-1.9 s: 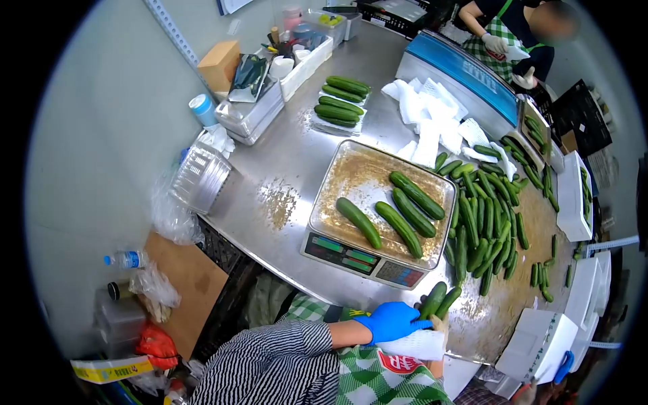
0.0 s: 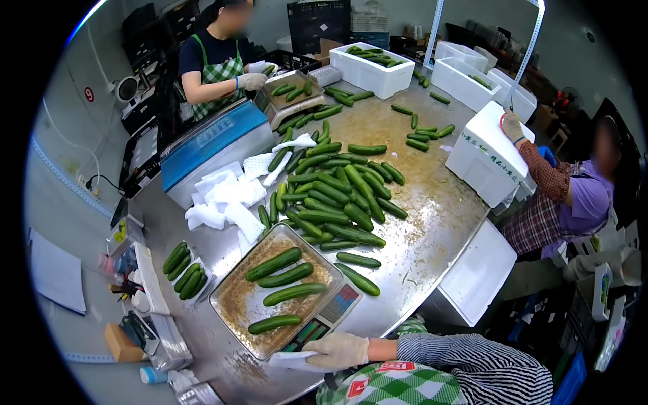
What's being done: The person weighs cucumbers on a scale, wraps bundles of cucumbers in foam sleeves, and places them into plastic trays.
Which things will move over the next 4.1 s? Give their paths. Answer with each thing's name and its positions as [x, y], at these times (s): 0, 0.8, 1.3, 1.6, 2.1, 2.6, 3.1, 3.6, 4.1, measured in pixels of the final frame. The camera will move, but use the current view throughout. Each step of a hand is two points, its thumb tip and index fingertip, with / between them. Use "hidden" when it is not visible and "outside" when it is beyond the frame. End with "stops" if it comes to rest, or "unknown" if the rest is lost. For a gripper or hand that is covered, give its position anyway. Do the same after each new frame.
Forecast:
white foam net sleeve: hidden [302, 288] [298, 300] [299, 306] [268, 320] [309, 359] [323, 373] [296, 380] [272, 377]
clear plastic tray: hidden [306, 326] [305, 328] [301, 331] [285, 342] [313, 364] [328, 377] [301, 383] [277, 380]
green cucumber: [295, 293] [295, 293] [295, 293] [295, 293] [295, 293] [295, 293] [295, 293] [268, 299] [255, 306]
green cucumber: [286, 276] [286, 276] [286, 276] [286, 276] [286, 276] [286, 276] [286, 276] [268, 283] [260, 291]

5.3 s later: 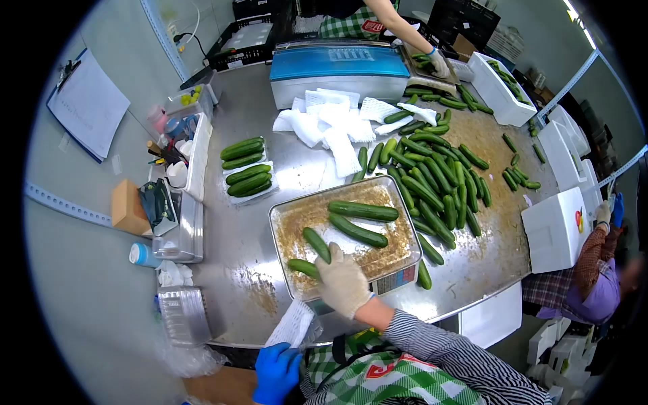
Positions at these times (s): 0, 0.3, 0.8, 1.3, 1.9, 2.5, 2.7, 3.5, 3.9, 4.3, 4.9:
white foam net sleeve: [292, 326] [297, 325] [296, 299] [315, 272] [320, 249] [320, 244] [326, 239] [323, 247] [323, 247] [335, 248] [337, 247]
clear plastic tray: [299, 330] [303, 329] [305, 306] [317, 279] [333, 264] [330, 260] [332, 255] [327, 261] [327, 260] [337, 261] [338, 257]
green cucumber: [309, 269] [351, 255] [343, 241] [359, 236] [334, 272] [334, 268] [333, 260] [337, 268] stops
green cucumber: [318, 245] [350, 236] [348, 227] [369, 225] [337, 259] [333, 262] [313, 255] [329, 256] [331, 256] [342, 256] [341, 252]
green cucumber: [357, 232] [354, 220] [347, 214] [369, 214] [340, 247] [326, 241] [333, 242] [326, 245] [323, 244] [335, 245] [336, 243]
left hand: [300, 357]/[295, 353] [307, 356]/[301, 352] [307, 335]/[308, 328] [320, 301]/[327, 286] [328, 287]/[339, 272] [326, 286]/[334, 272] [327, 284]/[330, 273] [331, 285]/[326, 273] [327, 281]/[321, 284] [330, 278]/[318, 281] [331, 269]/[300, 233]
right hand: [322, 282]/[322, 261] [362, 263]/[364, 250] [360, 255]/[360, 211] [374, 255]/[381, 205] [340, 246]/[340, 237] [335, 247]/[329, 217] [346, 273]/[345, 250] [358, 271]/[357, 247] [356, 272]/[364, 234] [369, 281]/[373, 243] [363, 251]/[371, 238]

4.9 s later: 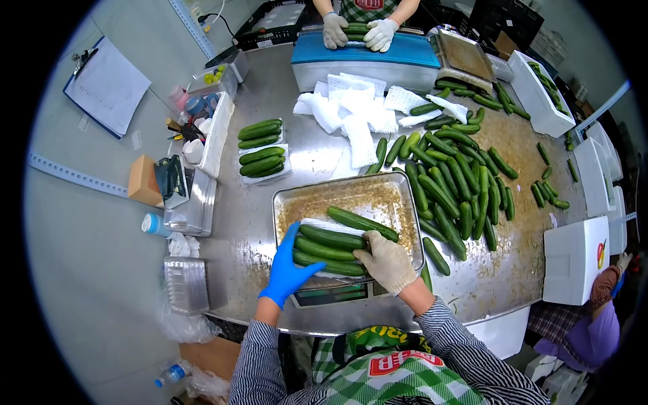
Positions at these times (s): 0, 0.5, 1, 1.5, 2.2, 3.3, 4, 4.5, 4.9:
white foam net sleeve: [332, 243] [331, 243] [332, 247] [326, 246] [226, 195] [255, 191] [253, 158] stops
clear plastic tray: [331, 253] [330, 253] [331, 254] [324, 255] [226, 201] [255, 195] [253, 159] stops
green cucumber: [329, 265] [333, 266] [333, 265] [323, 267] [225, 210] [263, 201] [252, 163] stops
green cucumber: [326, 251] [328, 252] [330, 251] [323, 258] [223, 203] hidden hidden hidden hidden
green cucumber: [333, 238] [332, 237] [331, 237] [328, 238] [223, 185] [252, 182] [250, 147] stops
long green cucumber: [362, 224] [362, 224] [339, 225] [324, 253] [220, 194] [256, 191] [251, 152] stops
green cucumber: hidden hidden hidden hidden hidden hidden hidden [461, 164] [444, 197]
left hand: [323, 264]/[297, 223] [322, 251]/[298, 215] [304, 238]/[295, 218] [294, 238]/[295, 226] [198, 202]/[206, 196] [266, 214]/[256, 185] [257, 177]/[248, 143] [396, 169]/[392, 155] [449, 187]/[451, 186]
right hand: [358, 252]/[369, 238] [362, 251]/[370, 241] [364, 251]/[368, 228] [355, 258]/[374, 241] [234, 185]/[255, 172] [269, 136]/[279, 132] [349, 147]/[357, 137] [458, 180]/[472, 173] [491, 244]/[486, 233]

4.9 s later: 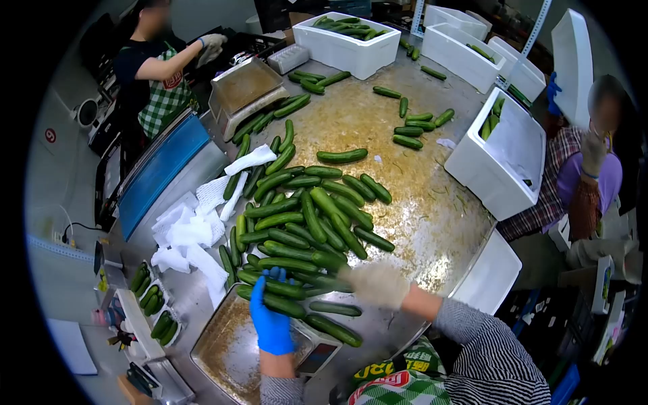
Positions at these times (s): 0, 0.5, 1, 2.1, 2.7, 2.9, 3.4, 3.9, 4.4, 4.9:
green cucumber: [271, 301] [285, 311] [230, 353] [242, 359] stops
green cucumber: [275, 287] [291, 295] [237, 341] [243, 347] stops
green cucumber: [278, 277] [289, 280] [243, 334] [247, 341] stops
green cucumber: [376, 188] [360, 186] hidden [252, 327] stops
thick green cucumber: [326, 204] [326, 204] [326, 204] [292, 232] [259, 320] stops
clear plastic tray: hidden hidden hidden hidden outside outside outside outside [231, 374] [216, 384]
white foam net sleeve: [208, 266] [208, 266] [208, 266] [208, 266] [208, 266] [208, 266] [208, 266] [208, 266] [188, 253] [238, 404]
left hand: [262, 280]/[269, 271] [278, 286]/[285, 277] [236, 345]/[221, 348] outside outside outside outside outside [243, 393]/[232, 391] outside
right hand: [358, 281]/[345, 273] [364, 194]/[372, 174] [266, 338]/[250, 308] [286, 250]/[296, 232] [295, 327]/[291, 313] [324, 335]/[323, 324] [297, 360]/[292, 352] [217, 304]/[218, 290] [197, 268]/[200, 253] [246, 397]/[252, 391]

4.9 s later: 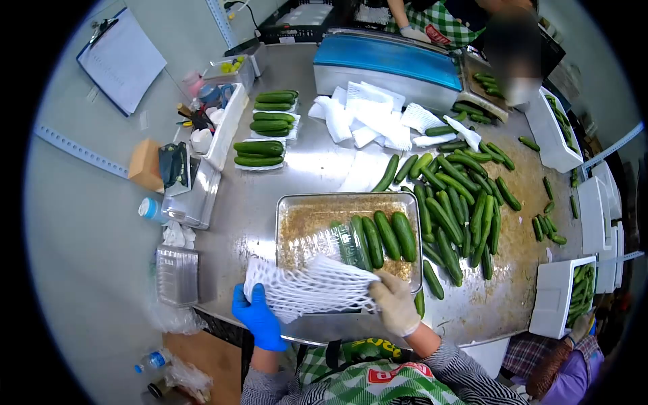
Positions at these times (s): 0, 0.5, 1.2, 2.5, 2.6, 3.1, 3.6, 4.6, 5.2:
green cucumber: [346, 246] [346, 246] [346, 246] [346, 246] [346, 246] [346, 246] [346, 246] [379, 240] [373, 242]
green cucumber: [361, 241] [361, 241] [361, 241] [361, 241] [361, 241] [361, 241] [361, 241] [386, 232] [390, 229]
green cucumber: [374, 242] [374, 242] [374, 242] [480, 299] [476, 291] [377, 286] [315, 277] [321, 276] [315, 273]
green cucumber: [388, 235] [388, 235] [388, 235] [456, 289] [452, 284] [373, 276] [322, 267] [318, 260] [312, 253]
thick green cucumber: [404, 236] [404, 236] [404, 236] [426, 287] [422, 285] [342, 267] [319, 251] [333, 248] [336, 243]
clear plastic tray: [324, 251] [318, 260] [303, 296] [335, 250] [325, 253] [322, 267] stops
white foam net sleeve: [312, 288] [316, 245] [302, 286] [336, 242] [327, 245] [314, 256] [307, 256] [325, 263] [316, 256]
left hand: [272, 285]/[267, 279] [297, 280]/[298, 269] [286, 316]/[283, 311] [316, 263]/[319, 256] [308, 263]/[311, 256] [315, 285]/[316, 279] [307, 287]/[310, 275] [304, 287]/[305, 278] [303, 282]/[305, 274]
right hand: [360, 289]/[355, 288] [331, 272]/[324, 262] [363, 289]/[371, 270] [493, 326]/[469, 238] [491, 319]/[459, 231] [338, 288]/[339, 230] [327, 263]/[321, 235] [377, 201]/[387, 185] [316, 298]/[321, 268]

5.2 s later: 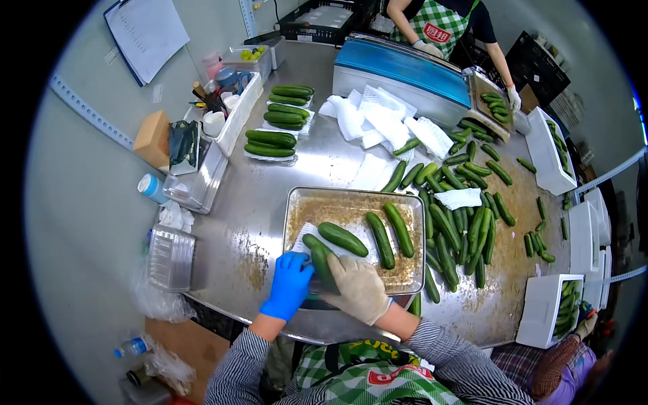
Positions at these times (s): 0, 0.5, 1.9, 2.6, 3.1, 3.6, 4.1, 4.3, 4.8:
green cucumber: [381, 240] [381, 240] [381, 240] [356, 251] [336, 273] [339, 273] [314, 242] [261, 176] [254, 180]
green cucumber: [399, 229] [399, 229] [399, 229] [364, 237] [337, 259] [338, 259] [314, 227] [261, 162] [255, 169]
green cucumber: [324, 265] [315, 263] [315, 270] [335, 280] [339, 286] [333, 281] [305, 239] [256, 177] [252, 181]
green cucumber: [318, 247] [319, 249] [319, 257] [335, 268] hidden hidden hidden hidden hidden
thick green cucumber: [343, 239] [338, 240] [324, 240] [333, 251] [340, 251] [336, 246] [308, 203] [256, 144] [253, 156]
clear plastic tray: [329, 258] [328, 258] [328, 262] [337, 268] [339, 270] [337, 268] [311, 230] [259, 169] [256, 173]
white foam net sleeve: [324, 249] [324, 249] [327, 259] [338, 262] [341, 265] [340, 262] [311, 223] [261, 164] [258, 171]
left hand: [308, 275]/[311, 266] [309, 277]/[313, 265] [314, 246]/[321, 224] [294, 260]/[295, 243] [306, 261]/[303, 243] [309, 261]/[306, 244] [287, 227]/[287, 209] [239, 166]/[239, 155] [246, 177]/[229, 158]
right hand: [325, 290]/[334, 259] [338, 269]/[338, 252] [322, 267]/[323, 240] [372, 266]/[375, 236] [370, 268]/[385, 247] [366, 267]/[380, 249] [344, 225]/[349, 212] [282, 155]/[291, 154] [282, 155]/[291, 155]

